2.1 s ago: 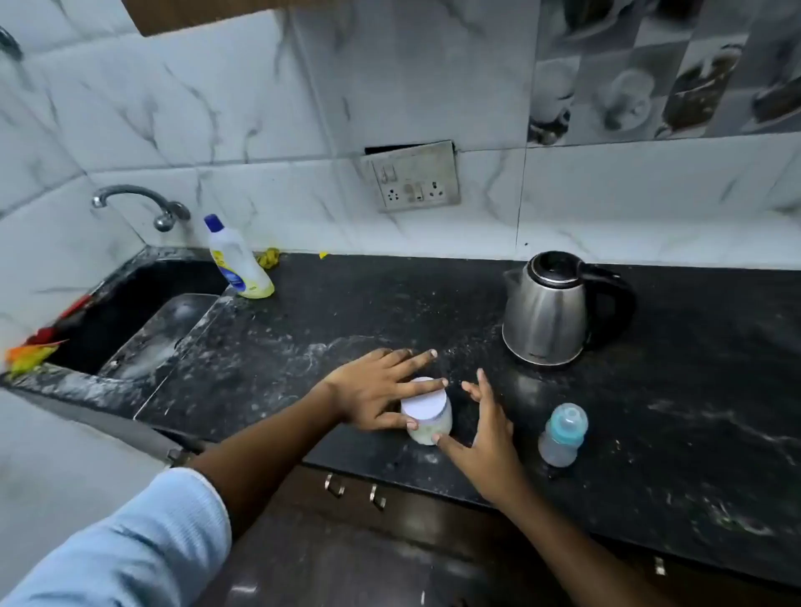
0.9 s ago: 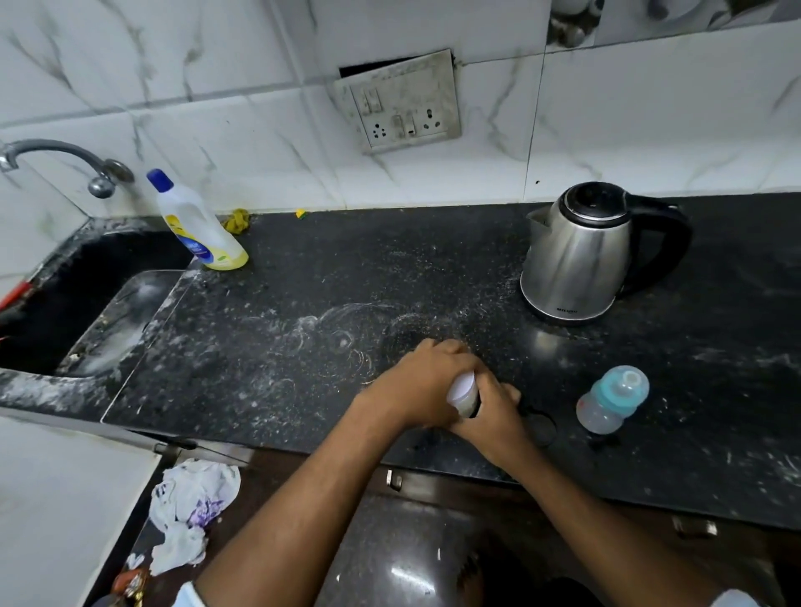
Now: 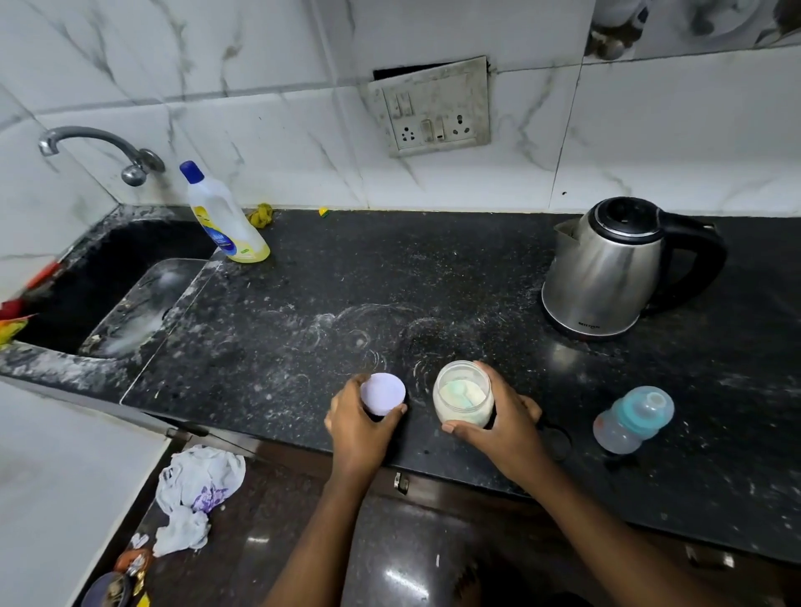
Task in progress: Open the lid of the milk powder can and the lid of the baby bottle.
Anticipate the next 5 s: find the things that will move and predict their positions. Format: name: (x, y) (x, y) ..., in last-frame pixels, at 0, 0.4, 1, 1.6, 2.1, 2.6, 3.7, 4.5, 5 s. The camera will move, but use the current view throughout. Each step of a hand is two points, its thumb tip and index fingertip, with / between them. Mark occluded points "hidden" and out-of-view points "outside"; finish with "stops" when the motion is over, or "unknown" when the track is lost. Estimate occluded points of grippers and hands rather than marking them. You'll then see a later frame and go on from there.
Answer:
teal bottle ring with nipple: (641, 414) (641, 414) (624, 415) (630, 419) (767, 349) (735, 389) (737, 405) (722, 347) (751, 441)
clear bottle cap: (650, 407) (650, 407) (640, 398) (704, 384) (762, 371) (730, 403) (770, 418) outside (762, 398)
left hand: (404, 407)/(370, 382) (384, 397)/(367, 372) (672, 461)/(616, 389) (655, 447)/(629, 418) (660, 450)/(627, 411) (662, 449)/(628, 408) (796, 438)/(762, 435) (774, 367)/(755, 364) (764, 469)/(771, 417)
right hand: (440, 428)/(474, 362) (460, 400)/(501, 342) (639, 384)/(652, 370) (654, 429)/(628, 403) (771, 361)/outside (728, 415)/(763, 371) (754, 436)/(754, 375) outside (759, 414)/(781, 374)

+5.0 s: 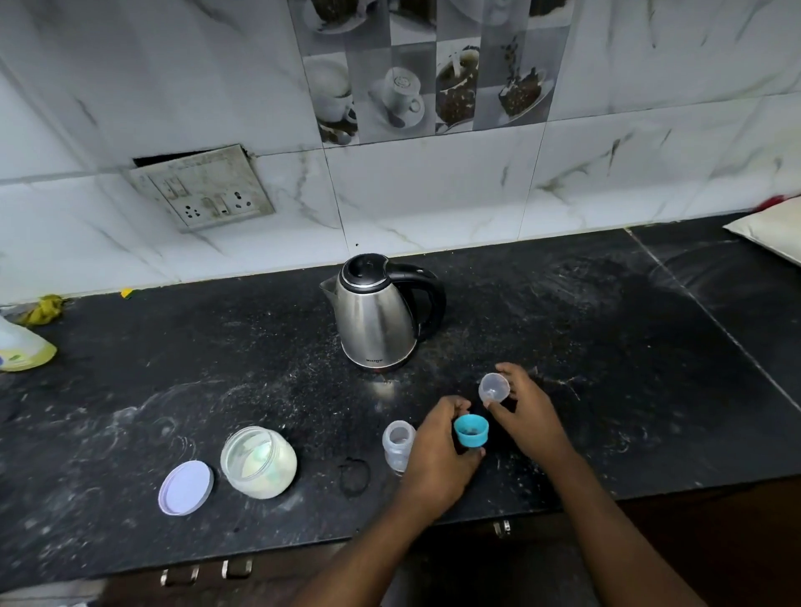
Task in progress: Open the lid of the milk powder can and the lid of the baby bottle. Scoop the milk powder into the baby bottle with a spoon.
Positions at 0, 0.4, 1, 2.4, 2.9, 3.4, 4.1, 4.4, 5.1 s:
teal bottle ring with nipple: (471, 431) (475, 431) (499, 432) (489, 437) (475, 443) stops
left hand: (479, 451)/(471, 410) (481, 451)/(461, 393) (476, 478)/(473, 435) (358, 497)/(358, 490) (277, 493)/(213, 434) (276, 492)/(233, 443) (279, 478)/(221, 432) stops
right hand: (487, 404)/(495, 369) (494, 405)/(498, 381) (490, 444)/(503, 417) (492, 445)/(486, 420) (287, 428)/(267, 419) (278, 500)/(253, 489) (264, 457)/(247, 451) (260, 460)/(255, 458) (250, 444)/(250, 442)

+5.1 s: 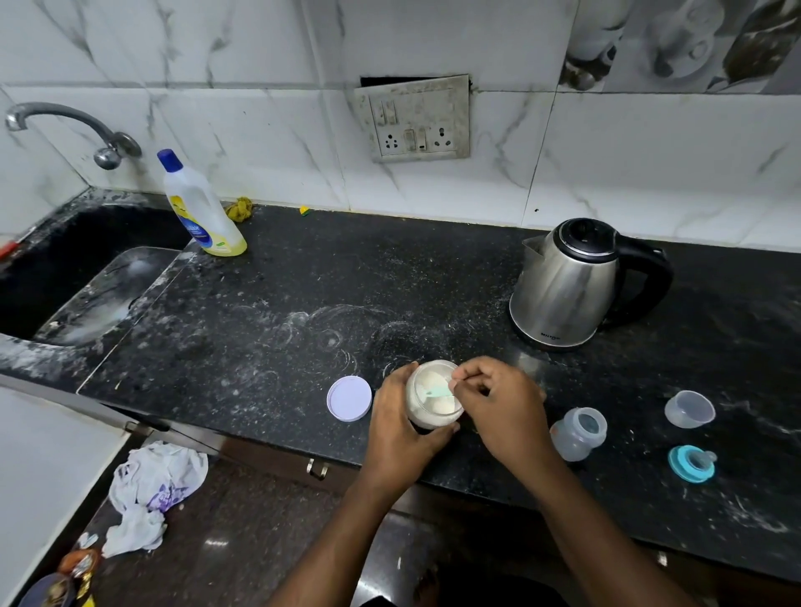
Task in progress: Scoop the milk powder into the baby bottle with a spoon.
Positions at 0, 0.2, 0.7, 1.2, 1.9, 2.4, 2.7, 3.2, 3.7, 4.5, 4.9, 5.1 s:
clear baby bottle: (578, 434) (578, 434) (578, 434) (578, 434) (585, 421) (600, 403) (604, 402) (605, 399) (603, 400) (604, 401) (588, 429) (603, 427)
small mint-green measuring spoon: (439, 393) (452, 386) (460, 388) (510, 356) (644, 401) (642, 385) (640, 385) (635, 385) (643, 384) (646, 383) (583, 384) (483, 377)
left hand: (458, 421)/(418, 362) (453, 428)/(415, 364) (455, 433)/(414, 373) (466, 430)/(388, 360) (602, 446)/(591, 406) (629, 430)/(606, 378) (634, 426)/(612, 376) (631, 420)/(618, 376) (629, 425)/(609, 376) (627, 425)/(609, 379) (610, 451)/(593, 419) (584, 442)/(571, 403)
right hand: (450, 381)/(451, 379) (476, 378)/(477, 376) (483, 380)/(485, 379) (546, 361)/(544, 358) (689, 431)/(692, 424) (699, 417)/(699, 405) (697, 423)/(697, 408) (692, 422)/(690, 406) (701, 425)/(695, 410) (706, 427)/(696, 414) (635, 396)/(629, 385) (516, 376)/(505, 371)

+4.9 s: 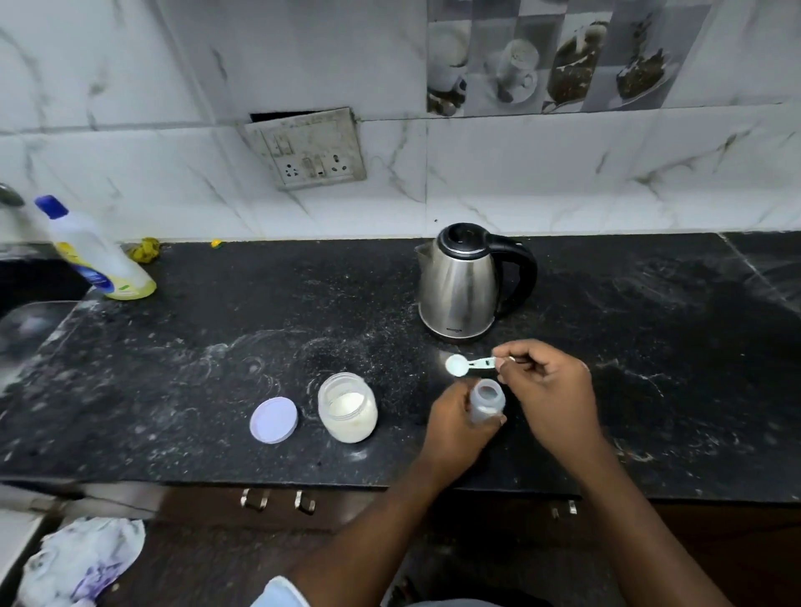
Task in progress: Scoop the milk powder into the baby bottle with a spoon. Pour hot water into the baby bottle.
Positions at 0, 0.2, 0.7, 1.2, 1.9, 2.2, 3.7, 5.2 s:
clear baby bottle: (484, 403) (498, 399) (492, 402) (488, 409) (490, 409) (485, 405) (503, 287) (449, 301)
small mint-green measuring spoon: (472, 364) (390, 374) (344, 401) stops
steel electric kettle with black handle: (461, 282) (461, 282) (461, 282) (461, 282) (464, 282) (462, 284) (627, 257) (577, 248)
left hand: (502, 419)/(487, 393) (482, 415)/(471, 384) (490, 431)/(484, 408) (502, 428)/(488, 404) (505, 427)/(495, 401) (502, 423)/(494, 388) (518, 313)/(508, 266) (466, 328)/(452, 280)
right hand: (504, 364)/(495, 355) (411, 366)/(398, 363) (392, 358)/(384, 354) (530, 282)/(522, 278) (518, 220)/(507, 261) (514, 238)/(513, 257) (688, 132)/(719, 183) (598, 118)/(651, 140)

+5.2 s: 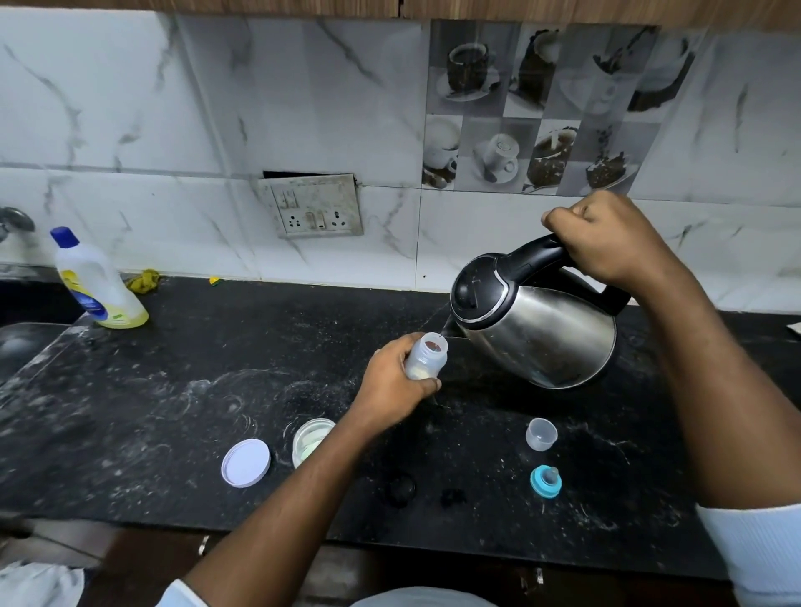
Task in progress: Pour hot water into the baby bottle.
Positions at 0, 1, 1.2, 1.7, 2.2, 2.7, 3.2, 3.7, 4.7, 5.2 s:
clear baby bottle: (425, 358) (432, 361) (432, 363) (430, 369) (430, 375) (429, 378) (431, 381) (434, 381) (443, 434) (445, 459)
steel electric kettle with black handle: (534, 323) (541, 319) (541, 320) (540, 324) (537, 328) (536, 335) (532, 345) (532, 349) (478, 328) (450, 336)
left hand: (440, 384)/(430, 338) (446, 386)/(440, 345) (447, 388)/(441, 347) (444, 393)/(438, 350) (446, 400)/(437, 355) (444, 404)/(438, 363) (445, 408)/(442, 367) (449, 407)/(444, 362) (452, 460)/(442, 420) (453, 485)/(441, 446)
right hand: (554, 216)/(594, 239) (554, 217)/(596, 235) (554, 217)/(594, 238) (548, 223)/(591, 246) (544, 227)/(588, 246) (539, 238)/(581, 260) (534, 248)/(577, 269) (529, 251)/(578, 275) (537, 282)/(540, 299) (499, 302)/(498, 313)

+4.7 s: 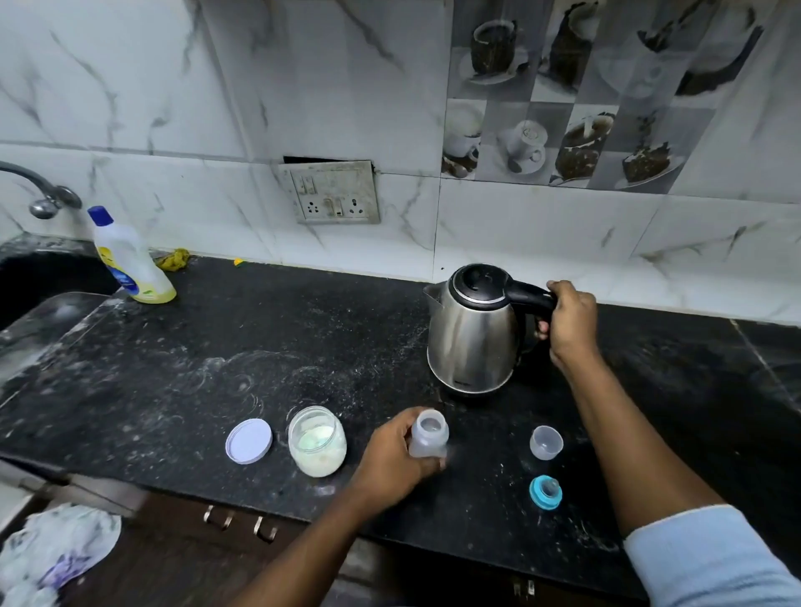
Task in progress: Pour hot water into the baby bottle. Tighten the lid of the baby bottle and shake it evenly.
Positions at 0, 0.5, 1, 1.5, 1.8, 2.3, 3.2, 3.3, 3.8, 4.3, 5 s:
clear baby bottle: (428, 437) (429, 462) (441, 458) (464, 471) (463, 480) (463, 480) (470, 454) (478, 446) (483, 439) (480, 438) (471, 438)
teal bottle ring with nipple: (546, 492) (546, 492) (546, 492) (545, 492) (544, 495) (489, 435) (445, 396) (456, 397) (473, 397) (466, 396) (462, 392)
steel electric kettle with black handle: (476, 330) (451, 334) stops
left hand: (442, 462)/(436, 421) (442, 487)/(433, 447) (452, 489)/(443, 448) (475, 501)/(469, 462) (484, 495)/(447, 427) (504, 459)/(510, 415) (441, 383)/(449, 386) (453, 389)/(459, 385) (479, 411)/(476, 381) (487, 405)/(464, 392) (472, 403)/(457, 346)
right hand: (549, 284)/(551, 303) (510, 302)/(507, 313) (547, 315)/(542, 319) (535, 505)/(549, 482) (551, 497)/(551, 483) (498, 432)/(506, 415) (448, 469)/(465, 437) (449, 456)/(471, 423) (455, 435)/(480, 409) (450, 435)/(483, 403) (446, 435)/(461, 406)

